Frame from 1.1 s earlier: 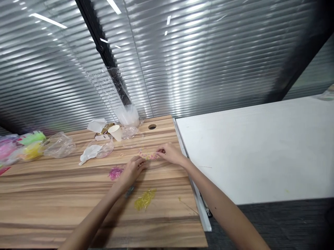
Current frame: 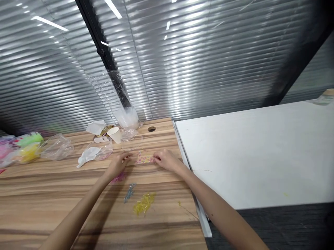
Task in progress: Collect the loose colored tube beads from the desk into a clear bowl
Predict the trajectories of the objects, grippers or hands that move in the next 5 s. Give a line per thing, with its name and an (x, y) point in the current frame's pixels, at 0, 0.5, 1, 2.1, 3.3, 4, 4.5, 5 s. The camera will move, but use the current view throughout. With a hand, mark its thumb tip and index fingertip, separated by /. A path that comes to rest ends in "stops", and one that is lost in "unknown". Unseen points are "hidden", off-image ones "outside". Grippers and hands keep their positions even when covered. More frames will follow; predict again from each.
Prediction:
left hand: (131, 158)/(134, 156) (144, 157)/(144, 159) (146, 157)/(145, 160) (139, 164)/(140, 163) (129, 171)/(129, 172) (129, 171)/(128, 174) stops

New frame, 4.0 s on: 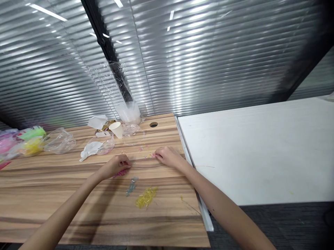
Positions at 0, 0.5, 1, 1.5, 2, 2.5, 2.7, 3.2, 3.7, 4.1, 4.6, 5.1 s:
left hand: (131, 165)/(130, 168) (130, 168)/(130, 170) (129, 167)/(129, 169) (137, 161)/(134, 165) (139, 159)/(136, 161) (140, 158)/(136, 162) (140, 157)/(136, 162) (140, 156)/(136, 162) (138, 160)/(139, 163) (137, 160)/(139, 162) stops

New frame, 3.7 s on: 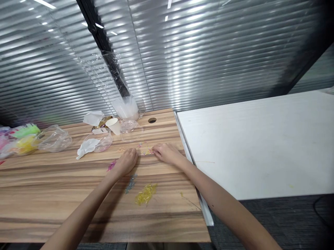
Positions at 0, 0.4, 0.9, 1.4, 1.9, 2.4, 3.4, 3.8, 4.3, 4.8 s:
left hand: (136, 157)/(138, 160) (136, 157)/(137, 159) (137, 155)/(138, 158) (137, 155)/(138, 157) (137, 154)/(137, 157) (137, 155)/(138, 157) (138, 154)/(137, 158) (134, 154)/(133, 157) (139, 144)/(142, 142) (140, 142)/(143, 143)

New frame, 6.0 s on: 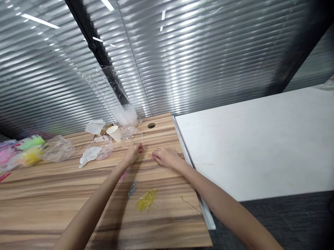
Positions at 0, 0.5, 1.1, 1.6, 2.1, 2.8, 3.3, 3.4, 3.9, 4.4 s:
left hand: (140, 149)/(143, 150) (132, 177)/(133, 181) (138, 158)/(139, 158) (137, 163)/(137, 166) (121, 181)/(123, 179) (130, 179)/(131, 176) (145, 159)/(146, 152) (145, 161)/(146, 153) (149, 169)/(152, 158) (148, 171)/(153, 159)

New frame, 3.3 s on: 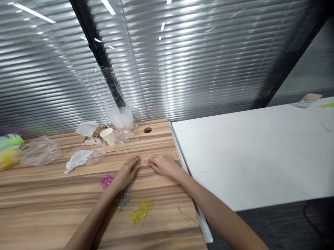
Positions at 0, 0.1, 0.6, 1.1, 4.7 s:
left hand: (141, 164)/(142, 158) (141, 167)/(142, 158) (145, 176)/(149, 164) (144, 178)/(149, 165) (118, 166)/(121, 156)
right hand: (152, 164)/(152, 165) (152, 164)/(152, 165) (150, 164)/(152, 167) (152, 163)/(151, 166) (167, 155)/(159, 147)

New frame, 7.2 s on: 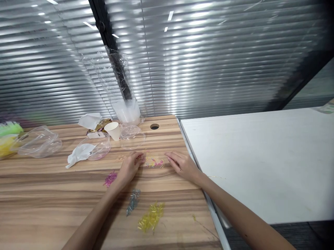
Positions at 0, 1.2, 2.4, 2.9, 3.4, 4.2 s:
left hand: (142, 160)/(145, 155) (141, 157)/(144, 156) (144, 154)/(145, 155) (139, 152)/(137, 156) (107, 175)/(113, 178) (121, 169)/(119, 173)

